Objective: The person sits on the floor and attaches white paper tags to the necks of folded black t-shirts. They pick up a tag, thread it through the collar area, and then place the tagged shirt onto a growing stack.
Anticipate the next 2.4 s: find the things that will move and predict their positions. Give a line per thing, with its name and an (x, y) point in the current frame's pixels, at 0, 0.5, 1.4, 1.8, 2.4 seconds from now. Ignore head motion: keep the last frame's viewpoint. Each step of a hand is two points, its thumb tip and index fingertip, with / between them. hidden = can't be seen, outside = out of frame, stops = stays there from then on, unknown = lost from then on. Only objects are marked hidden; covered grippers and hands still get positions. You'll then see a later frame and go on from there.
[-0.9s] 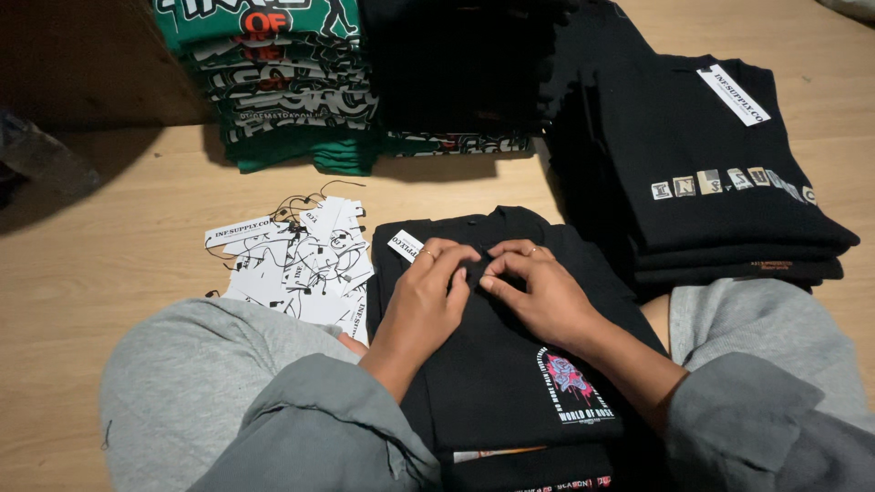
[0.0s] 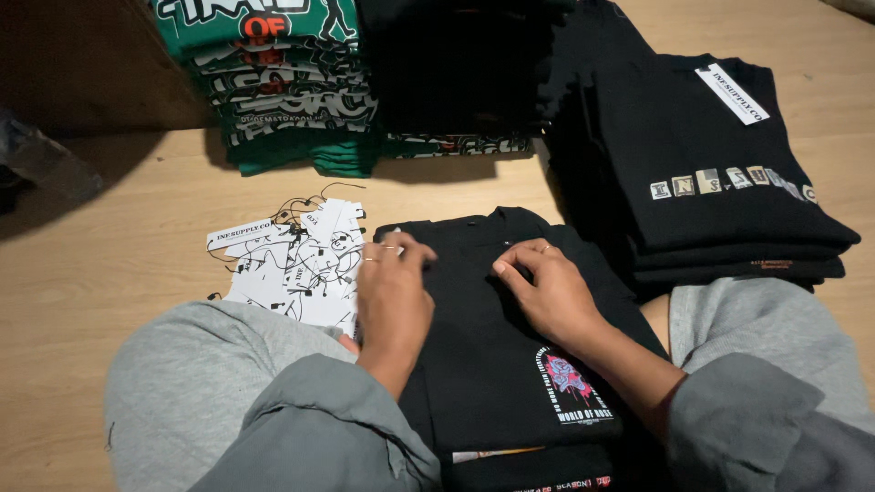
white paper tag with black string: (394, 242) (406, 257) (399, 260) (393, 258) (384, 256)
left hand: (406, 284)/(429, 262) (476, 282)/(477, 254) (466, 267)/(469, 255) (430, 251)/(435, 248) (504, 307)/(493, 248)
right hand: (497, 267)/(501, 274) (478, 291)/(468, 260) (483, 278)/(484, 280) (485, 267)/(491, 289) (482, 265)/(488, 283)

